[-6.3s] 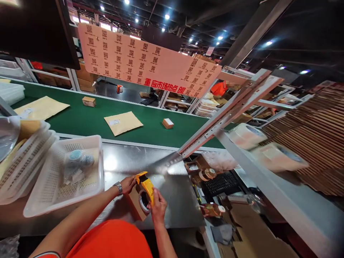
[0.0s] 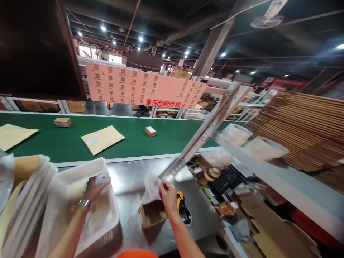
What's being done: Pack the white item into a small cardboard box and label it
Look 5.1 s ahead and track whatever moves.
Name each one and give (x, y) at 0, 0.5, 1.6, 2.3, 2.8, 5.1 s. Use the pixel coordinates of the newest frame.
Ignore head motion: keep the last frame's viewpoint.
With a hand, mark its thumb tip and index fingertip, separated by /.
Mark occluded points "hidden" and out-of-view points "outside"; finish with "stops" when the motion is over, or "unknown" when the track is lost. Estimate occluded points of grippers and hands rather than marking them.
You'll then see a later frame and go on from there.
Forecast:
large round white jar: (101, 181) (138, 216) (136, 208) (166, 212) (169, 215) (159, 207)
clear bubble wrap bag: (152, 189) (139, 189) (150, 196) (153, 201) (150, 198) (150, 193)
left hand: (107, 182)/(102, 179) (137, 216)/(141, 202) (135, 204)/(136, 195) (146, 204)/(143, 200) (145, 198)/(147, 202) (158, 205)/(161, 201)
right hand: (158, 181)/(158, 186) (143, 194)/(143, 201) (159, 196)/(157, 190) (170, 213)/(164, 202) (172, 216)/(168, 203) (155, 215)/(152, 205)

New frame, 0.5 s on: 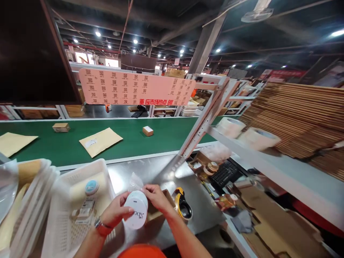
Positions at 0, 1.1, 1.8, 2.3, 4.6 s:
large round white jar: (136, 209) (134, 203) (163, 205) (166, 207) (157, 201)
clear bubble wrap bag: (137, 184) (148, 191) (150, 196) (148, 193) (148, 188)
left hand: (134, 209)/(139, 197) (133, 199)/(135, 191) (143, 198)/(142, 195) (143, 193)/(145, 198) (155, 198)/(157, 195)
right hand: (140, 188)/(141, 196) (156, 191)/(154, 186) (166, 205)/(162, 196) (168, 208)/(165, 197) (153, 209)/(150, 200)

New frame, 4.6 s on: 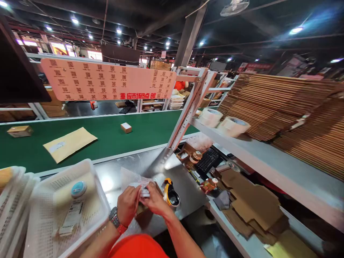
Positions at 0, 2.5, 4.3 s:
large round white jar: (144, 193) (125, 227) (132, 231)
clear bubble wrap bag: (134, 183) (124, 219) (132, 227)
left hand: (140, 191)/(143, 188) (123, 215)/(124, 207) unknown
right hand: (141, 202)/(138, 194) (123, 230)/(123, 233) (129, 223)/(128, 223)

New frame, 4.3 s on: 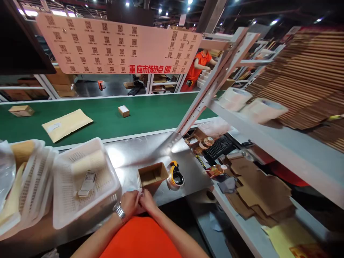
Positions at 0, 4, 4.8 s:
small brown cardboard box: (153, 177) (142, 186) (144, 188)
right hand: (136, 194)/(135, 194) (158, 182)/(155, 177) (151, 183)/(150, 178)

